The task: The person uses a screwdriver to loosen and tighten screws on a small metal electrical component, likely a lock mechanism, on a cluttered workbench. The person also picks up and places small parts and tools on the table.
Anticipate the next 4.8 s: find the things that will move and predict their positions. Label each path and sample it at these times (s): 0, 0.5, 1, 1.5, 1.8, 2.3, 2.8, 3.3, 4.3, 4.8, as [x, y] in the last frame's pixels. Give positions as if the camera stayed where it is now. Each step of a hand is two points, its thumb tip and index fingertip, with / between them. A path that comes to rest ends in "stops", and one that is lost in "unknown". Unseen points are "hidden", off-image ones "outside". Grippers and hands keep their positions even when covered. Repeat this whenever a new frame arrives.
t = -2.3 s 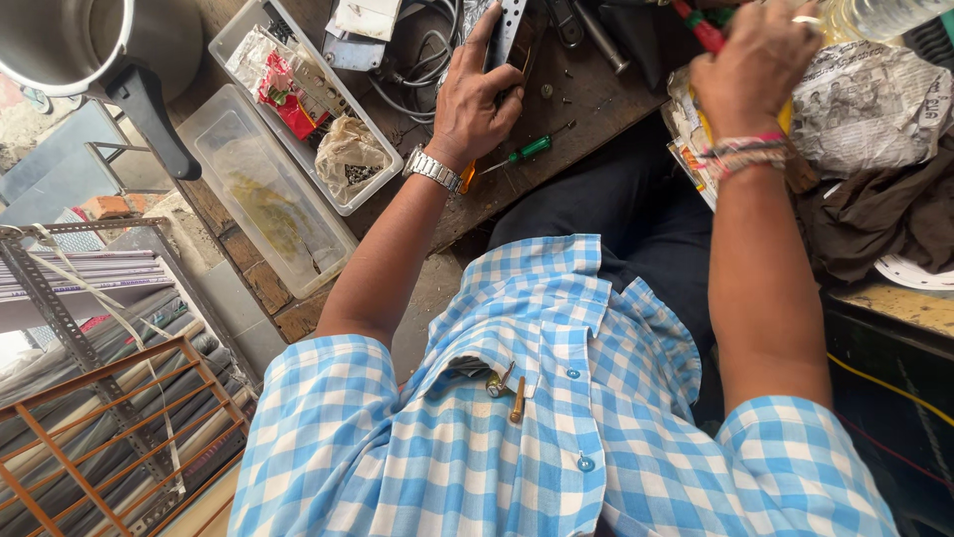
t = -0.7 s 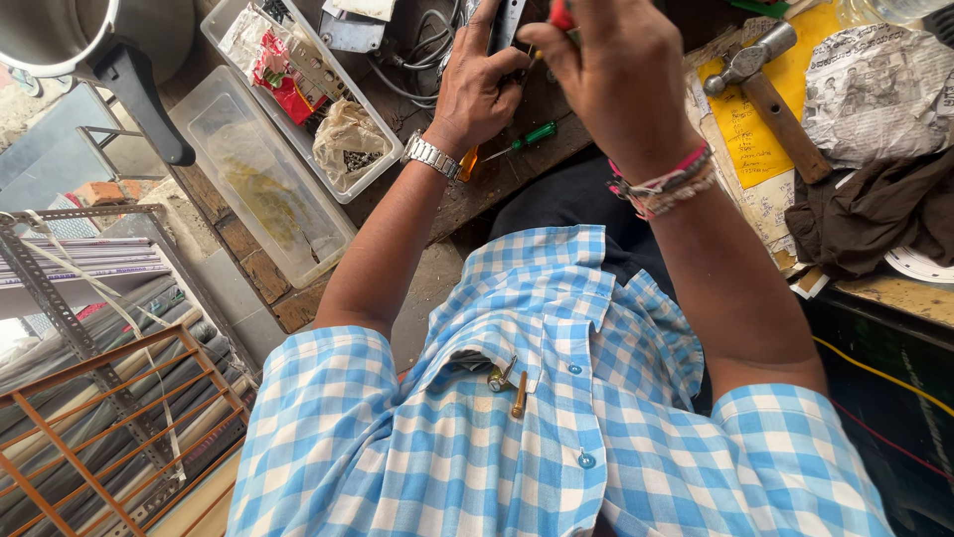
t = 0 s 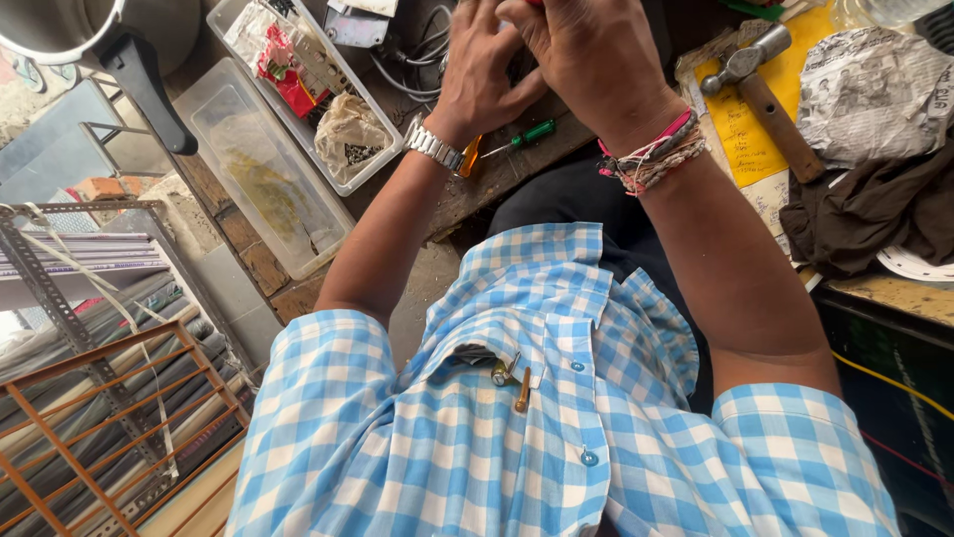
red-handled screwdriver: [532, 4] [536, 4] outside outside outside outside outside outside [602, 71] [597, 140]
ball-peen hammer: [771, 110] [771, 110] [762, 92] [757, 80] hidden hidden hidden [766, 38] [768, 117] [768, 117]
metal electrical component box: [488, 18] [472, 6] [472, 6] [472, 6] [472, 6] [472, 6] [472, 6] [472, 6] [487, 22] [489, 24]
left hand: [537, 71]/[528, 24] [566, 28]/outside outside outside outside outside outside outside [501, 59]/[486, 11] [512, 76]/[477, 7]
right hand: [511, 16]/outside [508, 43]/outside [657, 27]/outside [751, 99]/[767, 57] [816, 53]/[834, 6] outside outside [753, 68]/[777, 27] [631, 60]/[645, 48] [622, 167]/[626, 141]

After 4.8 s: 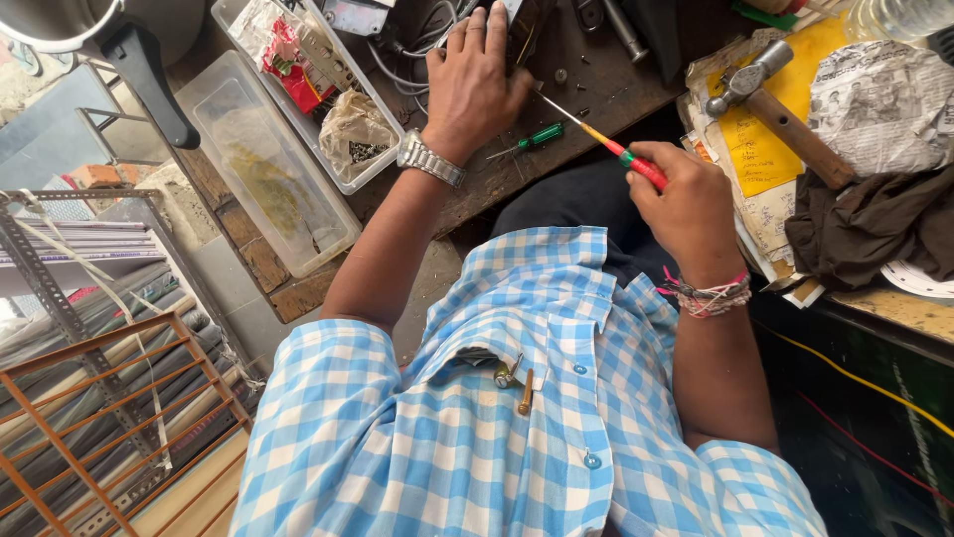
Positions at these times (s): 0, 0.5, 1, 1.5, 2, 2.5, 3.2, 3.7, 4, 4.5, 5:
red-handled screwdriver: [608, 143] [592, 132] [599, 130] [620, 140] [770, 131] [737, 38] [682, 56] stops
metal electrical component box: [504, 21] [495, 28] [508, 25] [512, 25] [508, 31] [516, 25] [515, 24] [514, 22] [503, 1] [519, 29] [520, 28]
small flat metal strip: hidden hidden hidden hidden hidden hidden hidden hidden hidden [548, 64] [557, 18]
left hand: [522, 75]/[490, 3] [535, 88]/outside [502, 60]/outside [504, 67]/outside [476, 5]/outside [471, 0]/[476, 2] [479, 3]/[475, 7] [480, 3]/[480, 12] [480, 3]/[479, 25] stops
right hand: [632, 171]/[637, 145] [599, 146]/[608, 127] [606, 146]/[616, 130] [636, 162]/[645, 139] [767, 175]/[780, 161] [695, 105]/[702, 77] [538, 62]/[549, 44] [538, 50]/[541, 36] [494, 49]/[500, 23] [568, 69]/[564, 62] [574, 41]/[565, 38]

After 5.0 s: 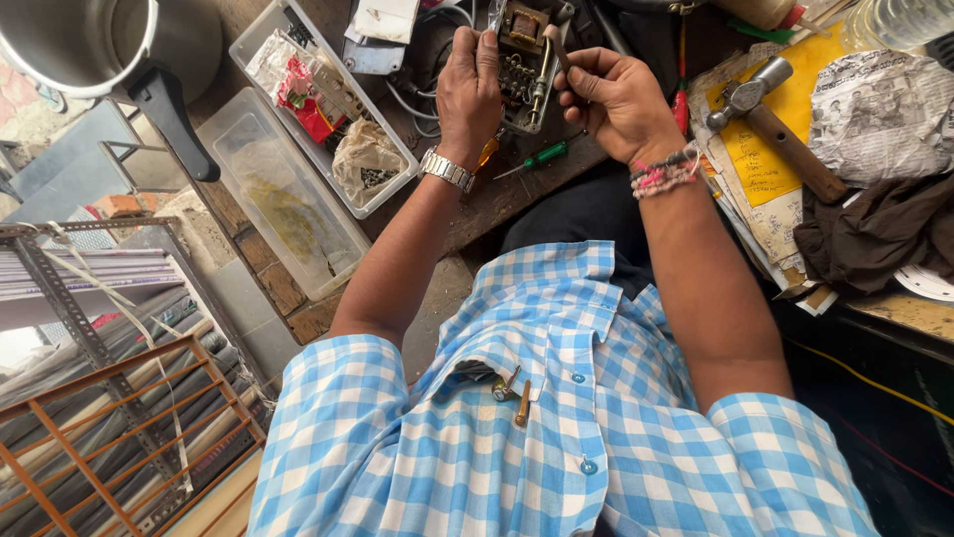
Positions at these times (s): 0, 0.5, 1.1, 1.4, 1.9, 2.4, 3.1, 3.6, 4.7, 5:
small green screwdriver: [537, 158] [537, 158] [537, 158] [537, 158] [532, 165] [539, 159] [569, 113] [564, 116] [564, 60] [561, 61]
small flat metal strip: [559, 49] [590, 105] [631, 99] [618, 95] stops
left hand: [487, 36]/[486, 57] [482, 35]/[480, 60] [477, 35]/[477, 60] [480, 38]/[480, 58] [481, 39]/[480, 61] [482, 43]/[484, 59] [495, 53]/[501, 59] [495, 53]/[499, 60] [499, 56]/[500, 60] [502, 57]/[503, 62]
right hand: [576, 69]/[568, 66] [606, 123]/[614, 106] [637, 113]/[645, 103] [623, 117]/[631, 99] [545, 163]/[540, 154] [548, 165]/[546, 150] [561, 116]/[567, 96] [558, 118]/[562, 99] [548, 56]/[563, 45] [545, 55]/[562, 42]

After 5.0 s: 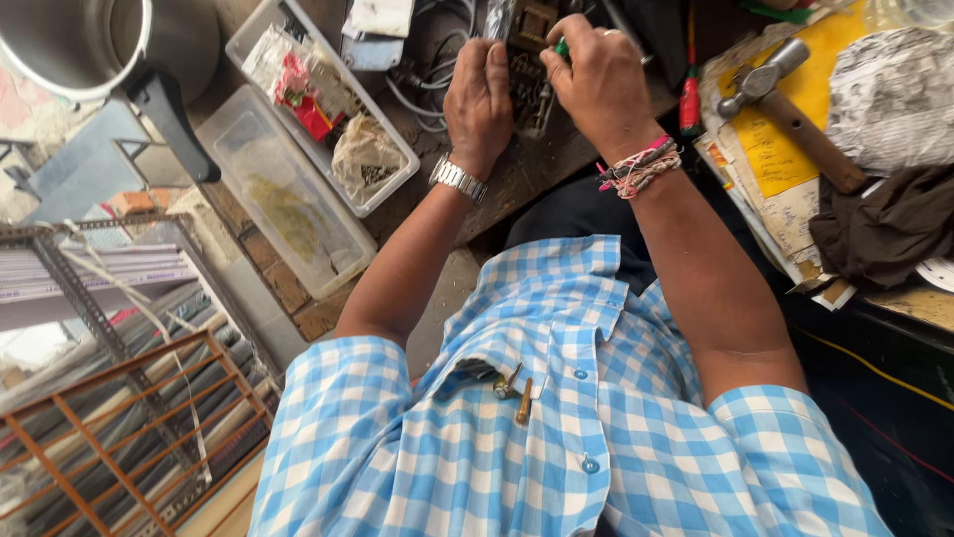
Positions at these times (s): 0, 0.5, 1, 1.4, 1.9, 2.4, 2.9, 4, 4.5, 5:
metal electrical component box: [526, 60] [524, 55] [521, 56] [510, 52] [504, 50] [503, 47] [503, 47] [503, 47] [510, 45] [520, 89]
small green screwdriver: [559, 51] [546, 58] [544, 60] [594, 129] [529, 162] [567, 146] [553, 168] [576, 172] [597, 147] [602, 130]
left hand: [496, 50]/[499, 55] [495, 48]/[497, 50] [496, 51]/[498, 57] [456, 28]/[471, 48] [448, 32]/[462, 41] [510, 156]/[502, 135] [492, 177]/[487, 177] [457, 63]/[433, 36] [470, 47]/[469, 46] [484, 118]/[478, 92]
right hand: [541, 45]/[558, 31] [525, 59]/[546, 48] [520, 62]/[541, 51] [594, 113]/[599, 116] [525, 172]/[529, 158] [574, 154]/[577, 141] [566, 173]/[568, 158] [567, 178]/[574, 163] [595, 149]/[599, 137] [604, 135]/[609, 123]

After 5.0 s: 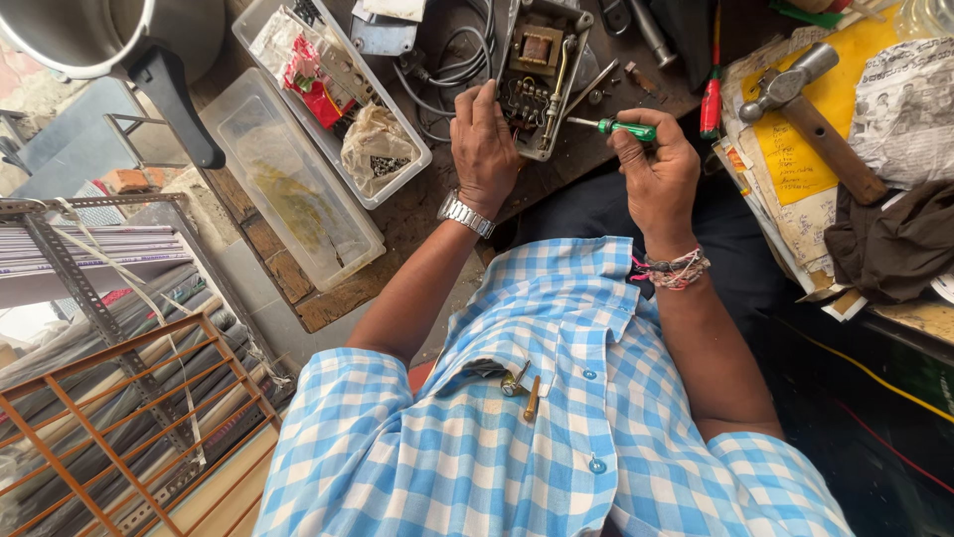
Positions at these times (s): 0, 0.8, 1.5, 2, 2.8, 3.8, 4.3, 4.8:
metal electrical component box: [534, 81] [513, 59] [490, 65] [494, 77] [515, 70] [522, 67] stops
small green screwdriver: [616, 127] hidden hidden [562, 149] [576, 113] [578, 98] [558, 93] [562, 94]
orange-handled screwdriver: [495, 160] [505, 173] [504, 175] [545, 123] stops
left hand: [494, 109]/[490, 82] [477, 56]/[470, 42] [463, 81]/[452, 63] [469, 96]/[458, 72] [493, 90]/[479, 68] [503, 83]/[487, 58] [501, 77]/[487, 45] [495, 73]/[486, 46]
right hand: [617, 132]/[623, 121] [530, 146]/[528, 147] [506, 202]/[511, 153] [561, 155]/[559, 124] [574, 116]/[579, 99] [572, 96]/[587, 82] [562, 88]/[581, 117] [569, 93]/[570, 82]

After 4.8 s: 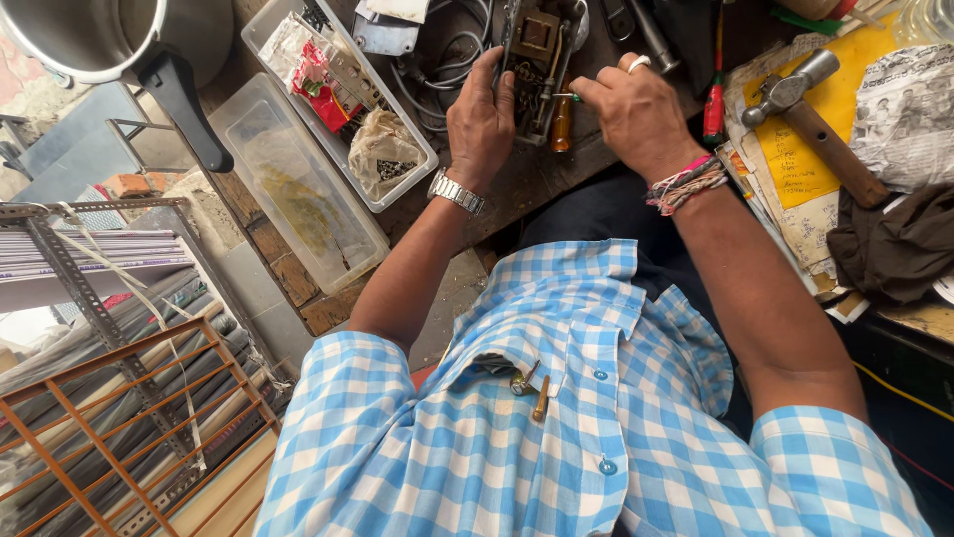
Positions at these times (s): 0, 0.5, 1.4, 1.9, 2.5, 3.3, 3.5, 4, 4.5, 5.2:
metal electrical component box: [534, 66] [521, 63] [521, 66] [509, 61] [509, 52] stops
small green screwdriver: [574, 97] [563, 90] [559, 90] [568, 85] [569, 52] hidden hidden hidden hidden hidden
left hand: [508, 76]/[500, 49] [494, 71]/[484, 43] [494, 76]/[487, 54] [480, 67]/[478, 52] [479, 50]/[480, 47] stops
right hand: [581, 96]/[582, 85] [561, 93]/[565, 69] [549, 83]/[557, 55] [556, 89]/[565, 77] [546, 50]/[562, 52] [533, 51]/[557, 56] [536, 49]/[556, 55] [538, 44]/[559, 50] [534, 52]/[555, 48] [541, 36]/[529, 3]

